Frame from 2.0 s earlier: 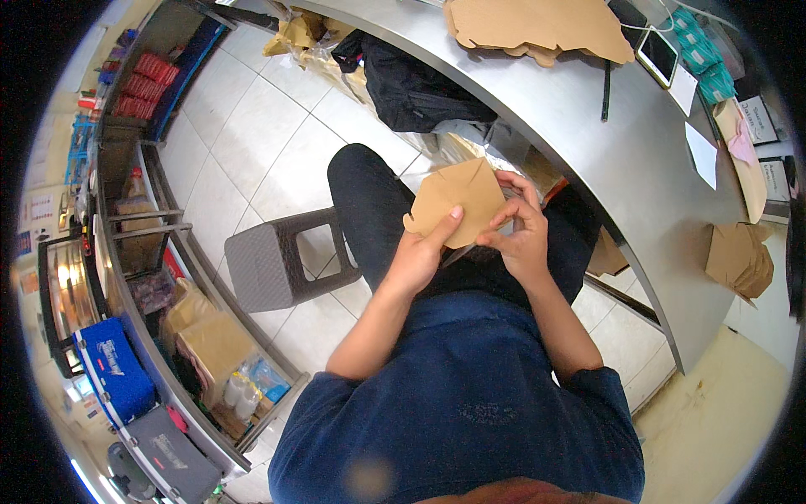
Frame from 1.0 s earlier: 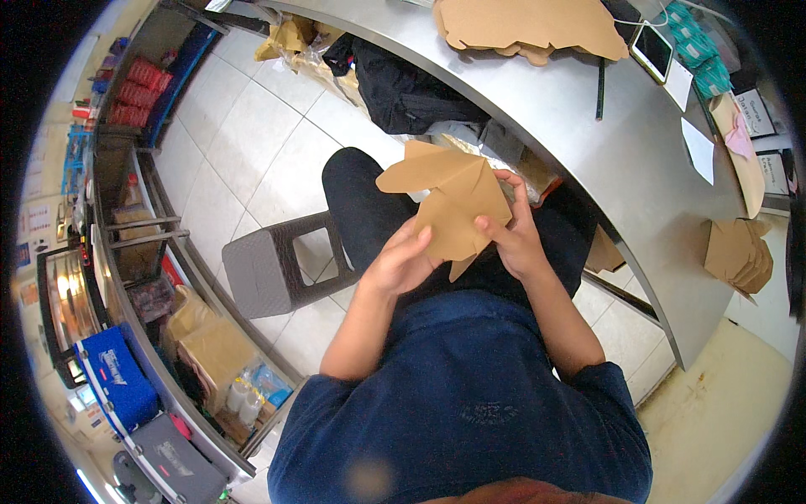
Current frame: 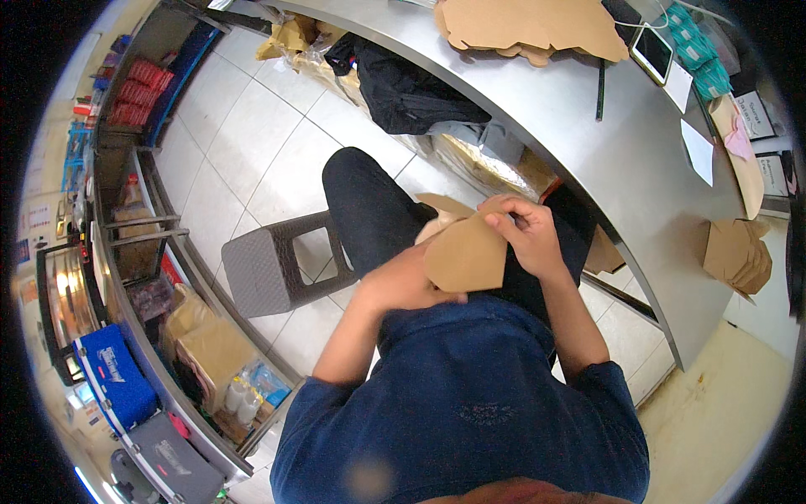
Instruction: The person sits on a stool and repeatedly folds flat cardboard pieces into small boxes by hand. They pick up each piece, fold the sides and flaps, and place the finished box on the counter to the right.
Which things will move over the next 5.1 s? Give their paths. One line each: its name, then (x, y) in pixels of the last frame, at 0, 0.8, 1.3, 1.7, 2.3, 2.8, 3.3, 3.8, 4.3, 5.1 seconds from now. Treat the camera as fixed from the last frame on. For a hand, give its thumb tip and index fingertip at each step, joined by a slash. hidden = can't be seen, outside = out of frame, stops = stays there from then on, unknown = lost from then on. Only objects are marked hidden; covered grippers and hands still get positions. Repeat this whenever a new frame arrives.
brown cardboard box: (463, 247) (441, 209) (449, 215) (447, 215) (451, 231) (452, 243) (452, 254) (448, 254) (450, 260) (459, 218)
left hand: (457, 296)/(472, 256) (436, 214)/(450, 211) (425, 216)/(447, 203) (417, 217)/(449, 203) (424, 219)/(451, 217) (458, 251)/(459, 233) (460, 253)/(463, 240) (456, 256)/(459, 241) (456, 263)/(459, 243) (453, 269)/(440, 222)
right hand: (484, 220)/(482, 221) (470, 223)/(483, 233) (464, 233)/(481, 183) (459, 238)/(478, 185) (463, 221)/(476, 193) (475, 228)/(483, 222) (460, 242)/(480, 231) (467, 237)/(474, 229) (472, 250)/(476, 241) (479, 239)/(492, 204)

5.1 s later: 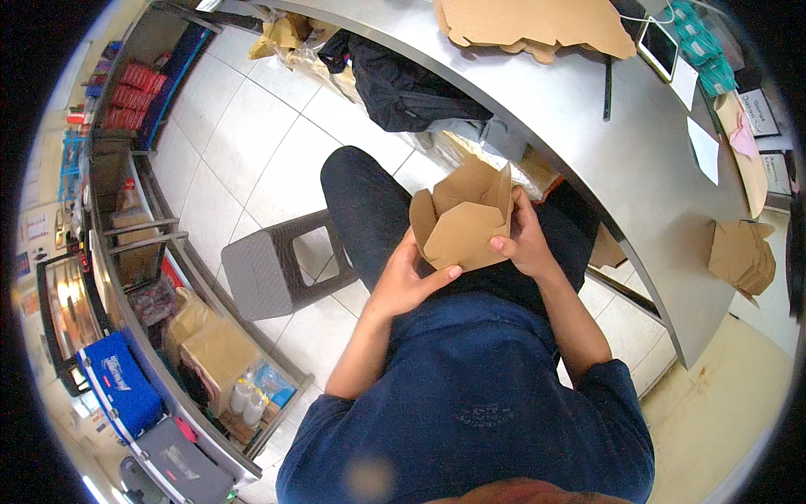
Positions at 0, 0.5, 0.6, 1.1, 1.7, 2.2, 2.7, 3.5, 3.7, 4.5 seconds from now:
brown cardboard box: (463, 219) (461, 213) (460, 212) (633, 267) (770, 258) (739, 264) (666, 258) (633, 302) (637, 299) (625, 286)
stack of nested cardboard boxes: (740, 257) (740, 257) (740, 257) (740, 257) (740, 257) (694, 230) (614, 234) (589, 260) (591, 257) (581, 248)
left hand: (458, 271)/(444, 223) (445, 266)/(434, 229) (442, 258)/(421, 239) (551, 288)/(562, 303) (556, 283)/(567, 274) (597, 275)/(584, 148) (553, 243)/(563, 140) (573, 227)/(582, 186) (571, 219)/(581, 181) (557, 186)/(575, 179)
right hand: (484, 240)/(497, 204) (470, 257)/(487, 198) (481, 248)/(505, 198) (637, 303)/(644, 263) (757, 263)/(759, 296) (729, 296)/(733, 289) (659, 300)/(642, 288) (572, 296)/(578, 245) (559, 285)/(564, 238) (566, 292)/(570, 252)

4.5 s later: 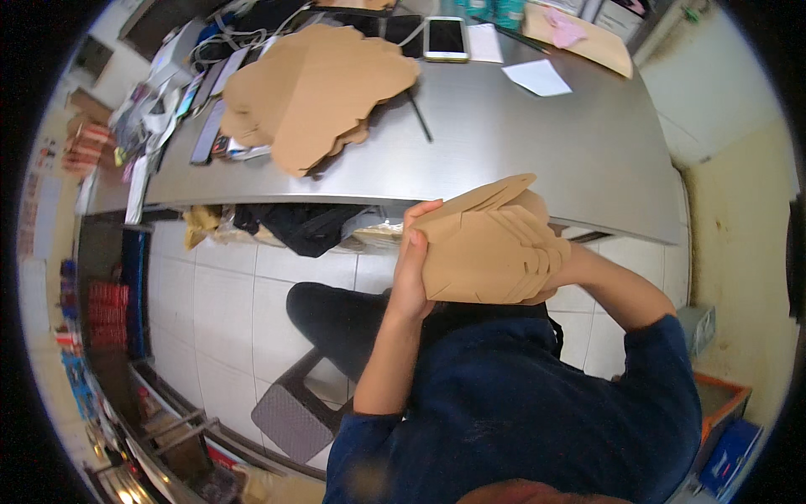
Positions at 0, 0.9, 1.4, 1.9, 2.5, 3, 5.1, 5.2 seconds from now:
brown cardboard box: (539, 242) (633, 87) stops
stack of nested cardboard boxes: (485, 246) (622, 105) stops
brown foldable cardboard piece: (317, 92) (308, 81) (303, 50) (133, 281) (324, 285) (385, 300) (390, 285) (389, 286)
left hand: (412, 226)/(439, 204) (327, 130)/(321, 121) (245, 97)/(239, 74) (161, 380)/(142, 372) (424, 323)/(388, 283) (369, 298)/(364, 283) (392, 292)/(379, 277) (389, 292)/(376, 277)
right hand: (501, 286)/(478, 255) (654, 104)/(667, 79) (736, 450)/(696, 437) (756, 382)/(681, 423) (379, 274)/(366, 256) (405, 239)/(404, 226) (398, 281)/(396, 267) (397, 278)/(394, 261)

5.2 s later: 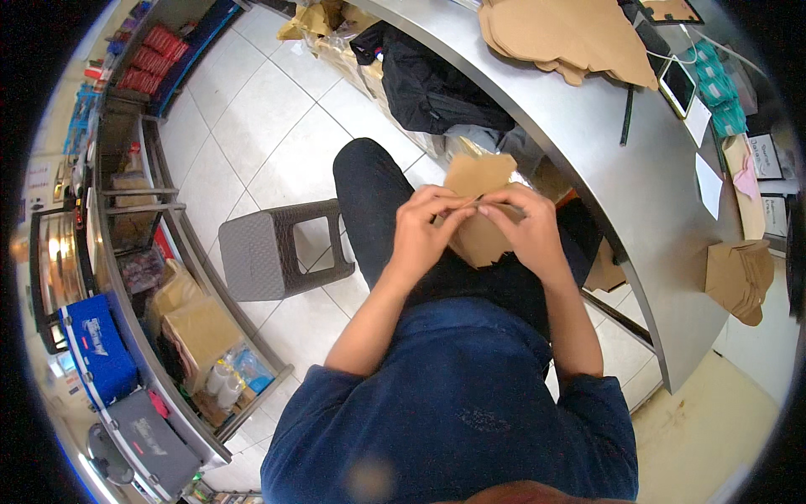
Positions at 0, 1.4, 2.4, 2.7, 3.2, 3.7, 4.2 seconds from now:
brown foldable cardboard piece: (480, 210) (458, 183) (450, 216) (454, 217) (454, 221) (460, 225) (459, 216)
left hand: (466, 213)/(467, 190) (438, 223)/(430, 217) (445, 201)/(457, 189) (450, 210)/(459, 190) (450, 214)/(458, 187) (446, 214)/(461, 190) (435, 193)/(453, 181)
right hand: (485, 208)/(496, 193) (493, 185)/(493, 157) (484, 191)/(494, 174) (481, 192)/(495, 173) (483, 193)/(500, 187) (482, 203)/(496, 187) (476, 213)/(488, 192)

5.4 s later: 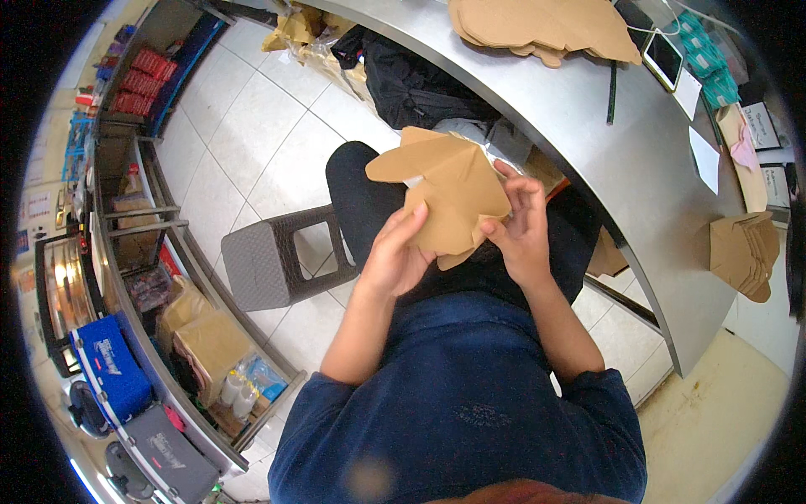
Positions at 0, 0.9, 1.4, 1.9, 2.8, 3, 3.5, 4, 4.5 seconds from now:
brown foldable cardboard piece: (448, 194) (429, 218) (457, 247) (454, 217) (447, 221) (450, 237) (452, 250) (456, 255) (453, 261)
left hand: (416, 203)/(446, 189) (429, 228)/(441, 215) (456, 297)/(469, 269) (447, 222)/(458, 223) (428, 219)/(453, 211) (432, 224)/(453, 218) (432, 219)/(459, 228) (450, 228)/(465, 229) (460, 258)/(464, 242)
right hand: (477, 216)/(496, 189) (458, 252)/(471, 194) (481, 232)/(476, 216) (471, 244)/(475, 239) (465, 242)/(481, 207) (470, 237)/(485, 219) (473, 236)/(487, 228) (476, 244)/(485, 238) (466, 254)/(474, 235)

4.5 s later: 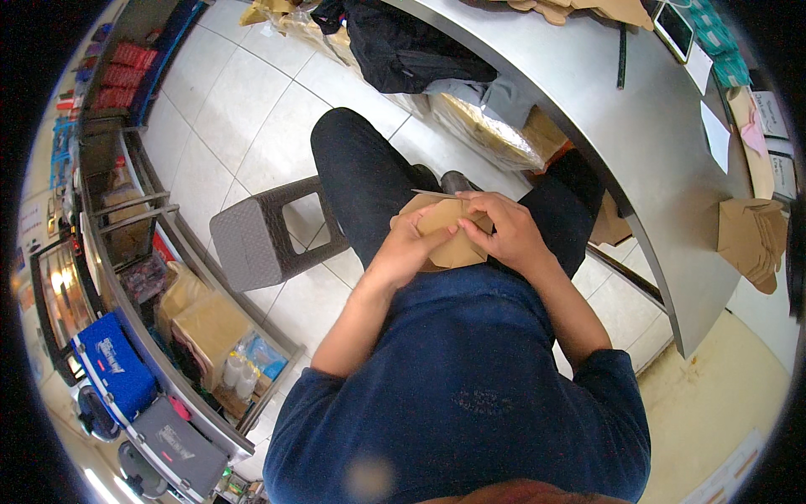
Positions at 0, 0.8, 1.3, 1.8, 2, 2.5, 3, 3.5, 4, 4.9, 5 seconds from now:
stack of nested cardboard boxes: (752, 241) (752, 241) (752, 241) (752, 241) (752, 241) (752, 241) (752, 241) (752, 241) (614, 230) (569, 243) (568, 244)
brown foldable cardboard piece: (448, 231) (450, 231) (451, 234) (465, 176) (452, 183) (504, 191) hidden (781, 259) (692, 306) (615, 294) (614, 294)
left hand: (457, 228)/(460, 210) (457, 232)/(462, 214) (466, 247)/(472, 215) (423, 212)/(388, 190) (451, 236)/(423, 175) (477, 238)/(466, 227) (592, 280)/(624, 278) (572, 282)/(600, 264) (576, 186)/(585, 116) (539, 158)/(573, 169) (538, 159)/(572, 169)
right hand: (463, 223)/(470, 203) (470, 212)/(478, 205) (479, 238)/(489, 212) (478, 207)/(486, 153) (469, 211)/(487, 166) (547, 289)/(583, 225) (777, 334)/(784, 333) (760, 267)/(772, 276) (642, 370)/(650, 317) (542, 258)/(556, 215) (540, 257)/(556, 214)

